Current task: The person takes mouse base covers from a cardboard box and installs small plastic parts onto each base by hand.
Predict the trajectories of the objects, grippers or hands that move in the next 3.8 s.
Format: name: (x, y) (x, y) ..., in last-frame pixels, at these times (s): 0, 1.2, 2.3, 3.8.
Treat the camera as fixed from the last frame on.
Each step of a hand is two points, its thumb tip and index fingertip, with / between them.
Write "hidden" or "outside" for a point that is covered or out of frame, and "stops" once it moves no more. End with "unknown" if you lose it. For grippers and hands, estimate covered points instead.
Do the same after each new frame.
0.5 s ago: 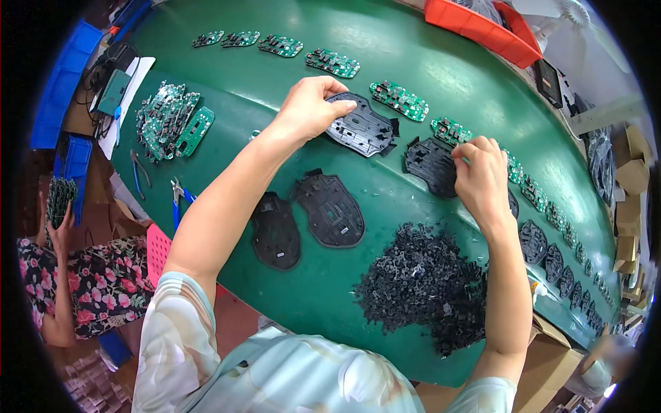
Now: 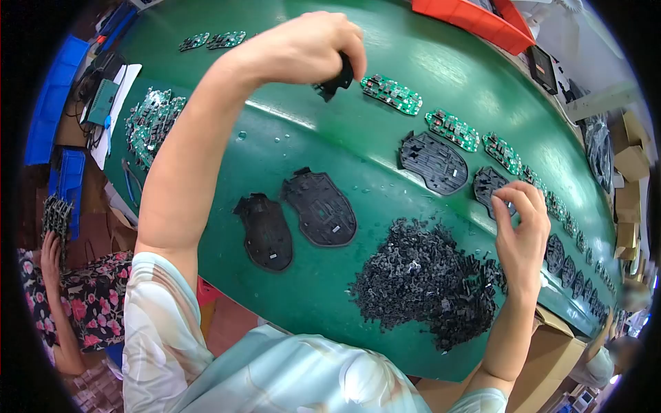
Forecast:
black mouse base cover: (336, 77) (379, 125) (414, 149) (414, 149)
small black plastic part: hidden (434, 218) (423, 129) hidden
left hand: (331, 69)/(348, 77) (349, 130)/(370, 117) (415, 122)/(412, 116) (409, 123)/(411, 123)
right hand: (497, 202)/(501, 198) (440, 218)/(440, 214) (432, 128)/(438, 112) (437, 135)/(438, 124)

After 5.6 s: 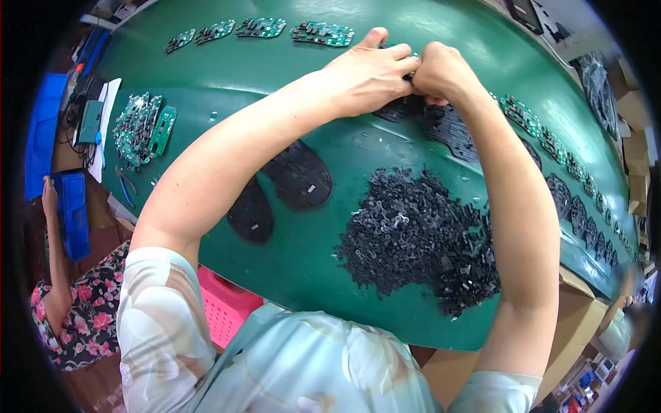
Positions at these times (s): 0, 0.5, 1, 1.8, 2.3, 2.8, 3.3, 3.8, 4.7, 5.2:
black mouse base cover: (299, 176) (299, 176) (309, 162) (288, 103) (316, 69) (313, 63) stops
left hand: (391, 87)/(397, 90) (303, 164)/(321, 129) (291, 202)/(312, 145) (272, 104)/(277, 72) (305, 68)/(312, 47) (366, 144)/(371, 135) (389, 173)/(389, 168) (350, 64)/(343, 62) (358, 68)/(356, 66) (355, 62)/(359, 59)
right hand: (423, 81)/(423, 84) (518, 196)/(521, 188) (471, 211)/(477, 208) (412, 80)/(412, 79) (414, 86)/(429, 80) (441, 96)/(441, 92) (468, 142)/(473, 138) (429, 110)/(437, 104) (383, 69)/(387, 64) (378, 68)/(380, 65)

